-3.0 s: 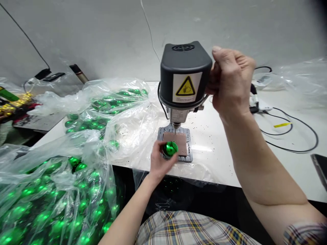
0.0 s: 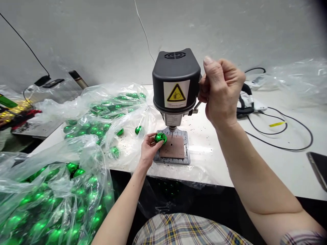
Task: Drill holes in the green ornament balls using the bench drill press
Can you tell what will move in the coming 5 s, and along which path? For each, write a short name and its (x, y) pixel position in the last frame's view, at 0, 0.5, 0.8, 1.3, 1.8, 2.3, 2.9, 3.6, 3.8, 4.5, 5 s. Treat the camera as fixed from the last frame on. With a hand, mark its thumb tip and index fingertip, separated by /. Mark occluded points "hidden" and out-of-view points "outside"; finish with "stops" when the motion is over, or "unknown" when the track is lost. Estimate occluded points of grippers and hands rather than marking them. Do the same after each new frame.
drill press feed lever: (198, 104) (199, 101) (199, 102) (199, 105) (195, 113) (196, 117) (199, 106) (197, 107) (196, 108) (199, 107) (199, 106)
green ornament ball: (161, 138) (170, 139) (170, 140) (172, 141) (173, 142) (173, 142) (169, 163) hidden hidden hidden hidden
green ornament ball: (138, 130) (138, 130) (138, 130) (138, 130) (138, 130) (138, 130) (138, 130) (132, 135) (132, 131) (162, 138) (173, 141)
left hand: (163, 141)/(157, 135) (171, 143)/(166, 133) (174, 145)/(168, 136) (177, 146)/(170, 137) (177, 146)/(169, 138) (177, 146)/(170, 138) (176, 168)/(168, 158) (136, 136)/(134, 131) (138, 131)/(134, 125) (167, 142)/(158, 136) (176, 148)/(170, 138)
right hand: (206, 54)/(210, 83) (217, 37)/(207, 77) (220, 36)/(208, 77) (218, 47)/(210, 87) (210, 104)/(211, 132) (199, 131)/(211, 144) (211, 52)/(210, 87) (210, 65)/(212, 94) (211, 65)/(211, 94) (211, 64)/(213, 92) (212, 65)/(215, 96)

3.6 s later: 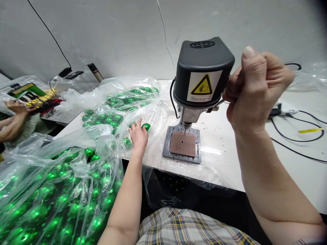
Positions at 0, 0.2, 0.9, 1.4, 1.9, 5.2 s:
green ornament ball: (146, 127) (145, 124) (177, 133) (188, 137) (188, 137) hidden
left hand: (148, 130)/(146, 124) (150, 124)/(146, 119) (178, 137)/(169, 131) (188, 145)/(182, 134) (188, 143)/(181, 133) (148, 110)/(149, 112)
right hand: (247, 53)/(242, 87) (249, 53)/(241, 88) (251, 50)/(244, 86) (253, 52)/(247, 89) (246, 87)/(239, 121) (243, 54)/(243, 89)

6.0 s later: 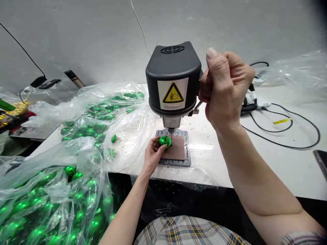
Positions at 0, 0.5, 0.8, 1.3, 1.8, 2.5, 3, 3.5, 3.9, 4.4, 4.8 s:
drill press feed lever: (199, 104) (200, 104) (199, 106) (196, 114) (196, 118) (198, 106) (196, 108) (198, 106) (199, 106) stops
green ornament ball: (165, 142) (173, 143) (172, 141) (172, 142) (172, 142) hidden hidden hidden hidden hidden hidden
green ornament ball: hidden hidden hidden hidden hidden hidden hidden (119, 133) (149, 135) (151, 141) (154, 142)
left hand: (166, 144)/(161, 137) (175, 148)/(169, 138) (175, 147)/(168, 138) (176, 147)/(168, 138) (175, 147)/(168, 138) (170, 200)/(175, 185) unknown
right hand: (212, 48)/(214, 83) (215, 43)/(217, 82) (210, 57)/(215, 91) (205, 113)/(217, 138) (196, 135)/(212, 151) (211, 55)/(215, 85) (211, 62)/(208, 89) (208, 61)/(212, 88) (211, 55)/(212, 89) (213, 52)/(212, 88) (212, 50)/(217, 89)

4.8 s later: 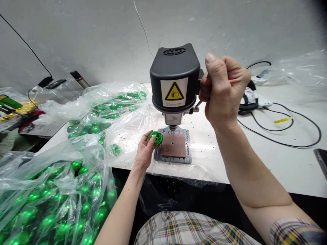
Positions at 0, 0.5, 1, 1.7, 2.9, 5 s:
drill press feed lever: (199, 103) (200, 103) (200, 103) (199, 104) (197, 115) (199, 109)
green ornament ball: (156, 139) (164, 137) (172, 139) (173, 140) (174, 140) hidden
green ornament ball: (115, 150) (115, 150) (115, 150) (115, 150) (115, 150) (123, 139)
left hand: (155, 136)/(154, 131) (167, 140)/(161, 132) (177, 144)/(169, 134) (177, 147)/(170, 137) (179, 146)/(171, 136) (132, 135)/(130, 131)
right hand: (209, 53)/(214, 87) (209, 52)/(215, 86) (210, 52)/(215, 87) (217, 49)/(218, 85) (196, 135)/(208, 148) (214, 71)/(213, 102)

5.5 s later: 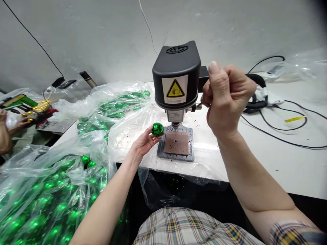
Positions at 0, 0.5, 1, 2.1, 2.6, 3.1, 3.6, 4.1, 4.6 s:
drill press feed lever: (200, 105) (200, 103) (200, 103) (201, 101) (200, 102) (200, 102) (197, 106) (197, 112) (197, 107)
green ornament ball: (158, 129) (161, 130) (169, 131) (175, 134) (172, 131) (176, 136) (175, 134) stops
left hand: (154, 126)/(158, 128) (161, 131)/(158, 129) (169, 134)/(166, 131) (180, 138)/(172, 131) (172, 136)/(169, 129) (182, 142)/(175, 132) stops
right hand: (212, 65)/(215, 98) (213, 63)/(217, 96) (213, 62)/(217, 94) (213, 51)/(219, 84) (196, 62)/(203, 84) (212, 53)/(210, 84) (210, 80)/(216, 110) (196, 123)/(213, 139) (213, 88)/(217, 117)

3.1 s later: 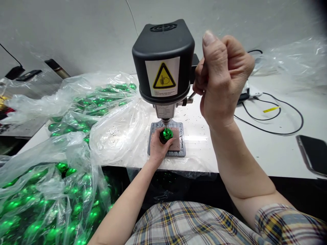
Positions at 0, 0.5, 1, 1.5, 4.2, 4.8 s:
drill press feed lever: (193, 95) (189, 100) (189, 106) (190, 101) (189, 97) (189, 97)
right hand: (209, 29)/(203, 73) (205, 65)/(210, 104) (189, 120)/(206, 136) (209, 77)/(212, 112) (198, 52)/(200, 86) (200, 51)/(204, 86)

